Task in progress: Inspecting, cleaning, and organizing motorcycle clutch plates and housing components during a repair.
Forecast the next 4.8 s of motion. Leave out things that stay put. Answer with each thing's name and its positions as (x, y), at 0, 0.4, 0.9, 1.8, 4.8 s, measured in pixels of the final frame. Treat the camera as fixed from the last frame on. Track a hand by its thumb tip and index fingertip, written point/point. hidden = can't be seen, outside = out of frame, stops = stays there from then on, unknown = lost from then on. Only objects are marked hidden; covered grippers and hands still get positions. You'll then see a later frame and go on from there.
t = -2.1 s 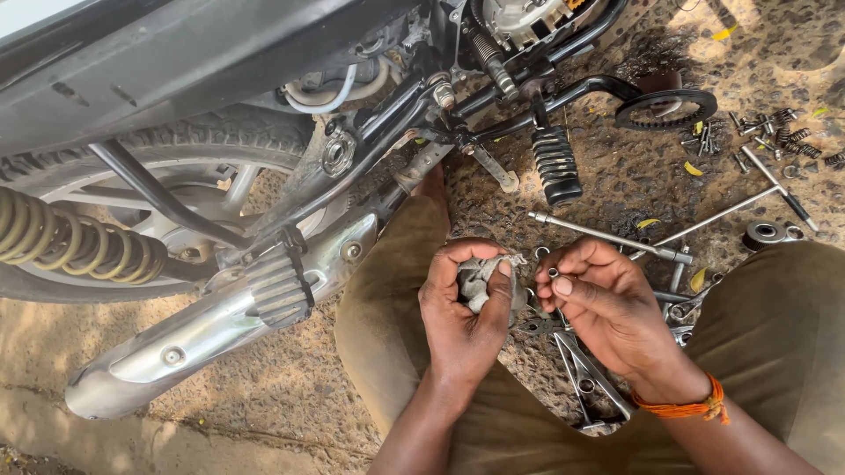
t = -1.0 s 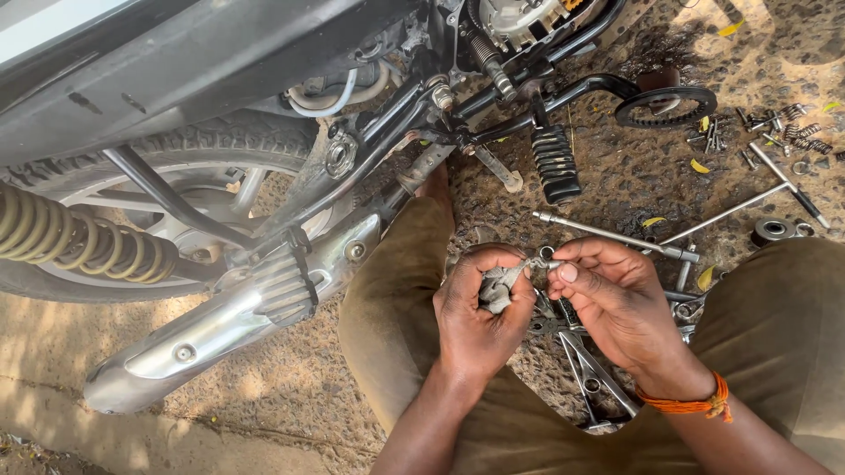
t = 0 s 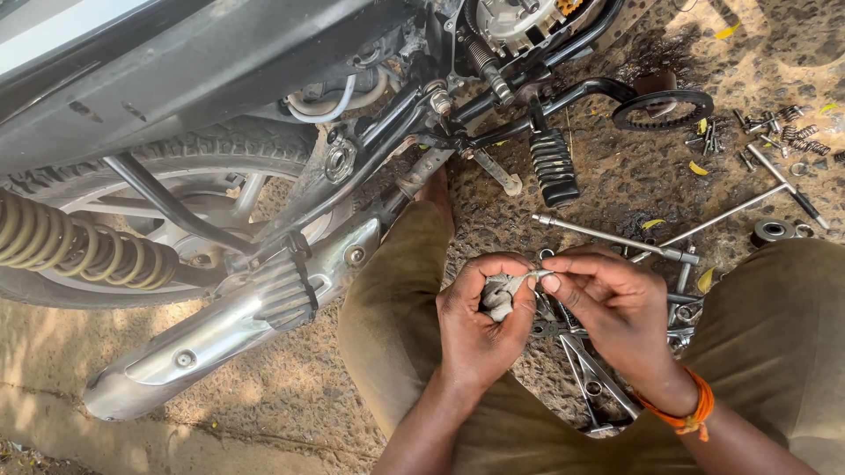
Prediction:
small metal dowel sleeve: (544, 273) (538, 272) (484, 103) hidden hidden
grey cleaning rag: (502, 293) (509, 295) (481, 289) (487, 331) (646, 465)
left hand: (530, 283)/(521, 268) (529, 287)/(522, 278) (446, 254)/(425, 256) (445, 268)/(423, 269) unknown
right hand: (553, 285)/(550, 261) (547, 263)/(552, 291) (485, 105)/(486, 93) (462, 86)/(462, 75) outside

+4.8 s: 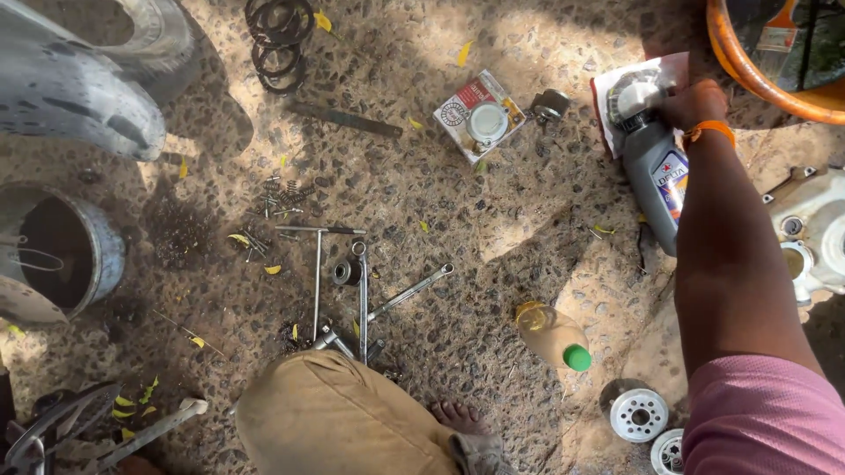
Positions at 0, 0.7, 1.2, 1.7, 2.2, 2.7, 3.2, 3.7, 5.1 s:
red and white plastic packet: (639, 95) (543, 290) outside outside outside outside outside outside outside
stack of yellow-edged clutch friction plates: (636, 95) (540, 295) outside outside outside outside outside outside outside
flat metal blade: (346, 120) (346, 120) (346, 120) (346, 120) (346, 120) (346, 120) (346, 120) (346, 120) (370, 303)
right hand: (650, 105)/(698, 99) (582, 296)/(586, 281) outside outside outside outside outside outside (380, 282)/(378, 268)

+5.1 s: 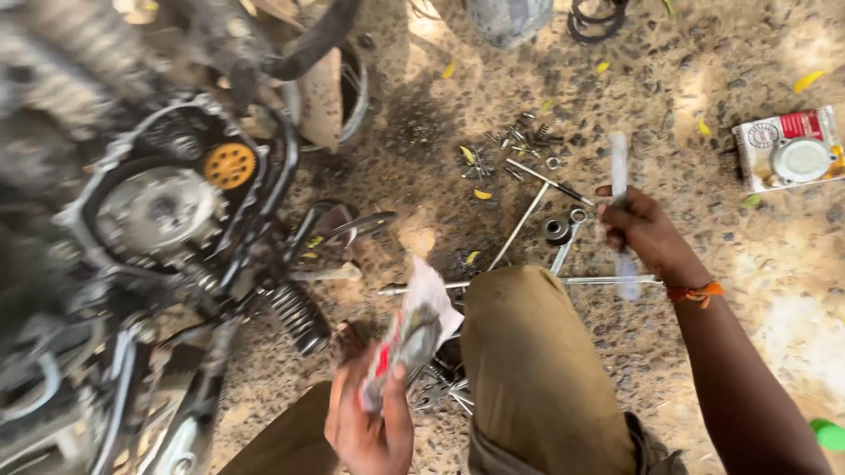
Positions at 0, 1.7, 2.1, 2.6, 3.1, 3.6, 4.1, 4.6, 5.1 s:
red and white plastic packet: (412, 336) (292, 433) (359, 402) (319, 422) (315, 390) (412, 327) (531, 251) stops
stack of yellow-edged clutch friction plates: (412, 348) outside outside outside (359, 421) (352, 423) (283, 374) (277, 353) (277, 353)
flat metal blade: (622, 215) hidden (541, 444) stops
left hand: (389, 369)/(368, 350) (269, 444)/(233, 431) (333, 420)/(310, 393) (265, 419)/(271, 401) (257, 388)/(284, 395) (350, 385)/(392, 361) (296, 387)/(337, 366) (362, 377)/(370, 357) (388, 383)/(382, 363)
right hand: (601, 208)/(599, 195) (547, 282)/(539, 266) outside/(348, 440) outside/(374, 473) (404, 423)/(403, 410) (376, 431)/(379, 410) (325, 348)/(294, 331) (397, 207)/(377, 184) (383, 207)/(378, 197)

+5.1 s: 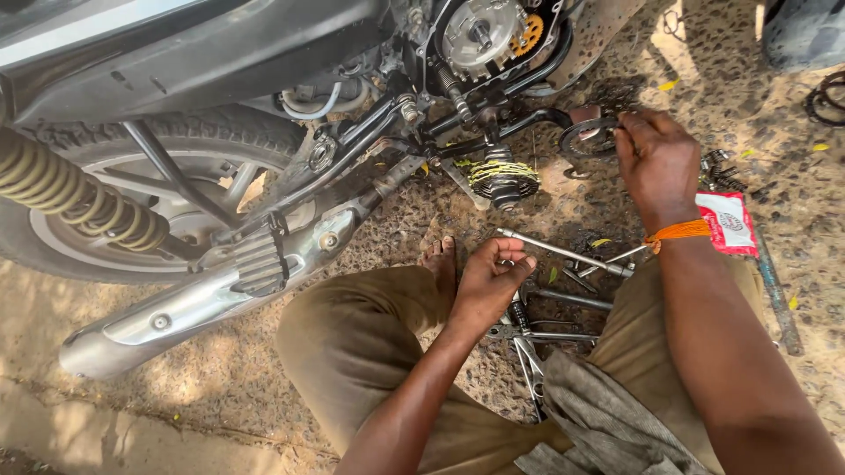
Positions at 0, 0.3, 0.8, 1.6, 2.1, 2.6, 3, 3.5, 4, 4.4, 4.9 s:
grey cleaning rag: (601, 420) (601, 420) (601, 420) (601, 420) (601, 420) (601, 420) (601, 420) (601, 420) (675, 355) (624, 359) (641, 362)
steel clutch plate ring: (594, 139) (591, 136) (588, 135) (598, 126) (599, 125) (605, 114) (609, 114) (539, 270) (604, 366) (582, 342) (560, 318)
left hand: (533, 261)/(523, 250) (534, 265)/(521, 243) (537, 271)/(522, 248) (529, 278)/(515, 253) (523, 279)/(513, 253) (521, 280)/(511, 250) (523, 280)/(512, 252) (517, 241)/(537, 232) (535, 285)/(598, 264) (535, 292)/(566, 236) (526, 277)/(584, 265)
right hand: (621, 129)/(626, 118) (619, 136)/(621, 127) (608, 138)/(610, 120) (610, 124)/(619, 109) (614, 125)/(622, 107) (618, 123)/(618, 112) (625, 126)/(628, 120) (544, 335)/(545, 302) (667, 330)/(662, 306) (560, 371)/(554, 320) (594, 320)/(634, 232)

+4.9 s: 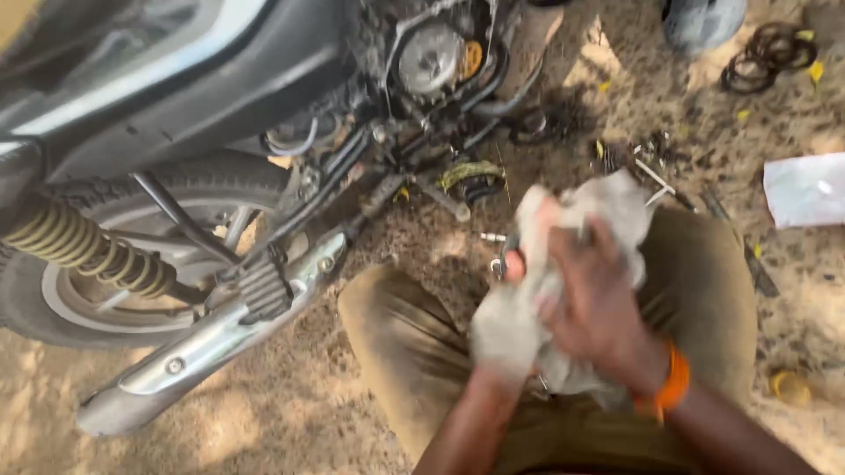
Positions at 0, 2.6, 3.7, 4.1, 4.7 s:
grey cleaning rag: (574, 270) (469, 259) (566, 289) (532, 292) (665, 266)
steel clutch plate ring: (512, 257) hidden hidden (471, 275) (486, 189)
left hand: (496, 256)/(544, 238) (546, 231)/(541, 159) (465, 264)/(478, 294) (440, 260)/(482, 279) (488, 189)/(487, 190)
right hand: (547, 264)/(562, 187) outside/(346, 377) (568, 285)/(558, 268) (562, 316)/(552, 293) (724, 222)/(703, 208)

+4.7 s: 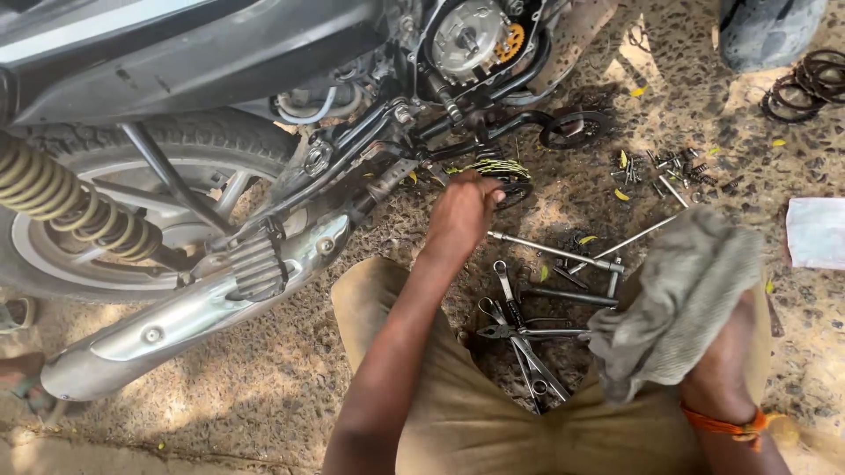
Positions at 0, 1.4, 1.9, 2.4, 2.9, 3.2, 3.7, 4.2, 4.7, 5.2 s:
grey cleaning rag: (680, 301) (652, 301) (657, 306) (572, 311) (584, 223) (578, 263) (578, 230) (578, 218) (583, 216) (571, 300)
steel clutch plate ring: (576, 129) (571, 120) (559, 169) (539, 254) (524, 265) (534, 226) (541, 267) (543, 236) (534, 220) (496, 217)
left hand: (501, 187)/(499, 188) (536, 124)/(548, 108) (599, 347)/(616, 334) (494, 235)/(510, 245) (523, 235)/(538, 245) (488, 229)/(518, 249) (543, 225)/(535, 261) (533, 200)/(534, 237) (515, 178)/(525, 224) (500, 211)/(504, 219)
right hand: (746, 260)/(724, 242) (676, 274)/(662, 254) (620, 346)/(620, 326) (564, 315)/(578, 288) (551, 242)/(543, 233) (574, 246)/(560, 240) (569, 230)/(560, 224) (569, 201)/(554, 199) (565, 204)/(550, 193) (561, 278)/(555, 277)

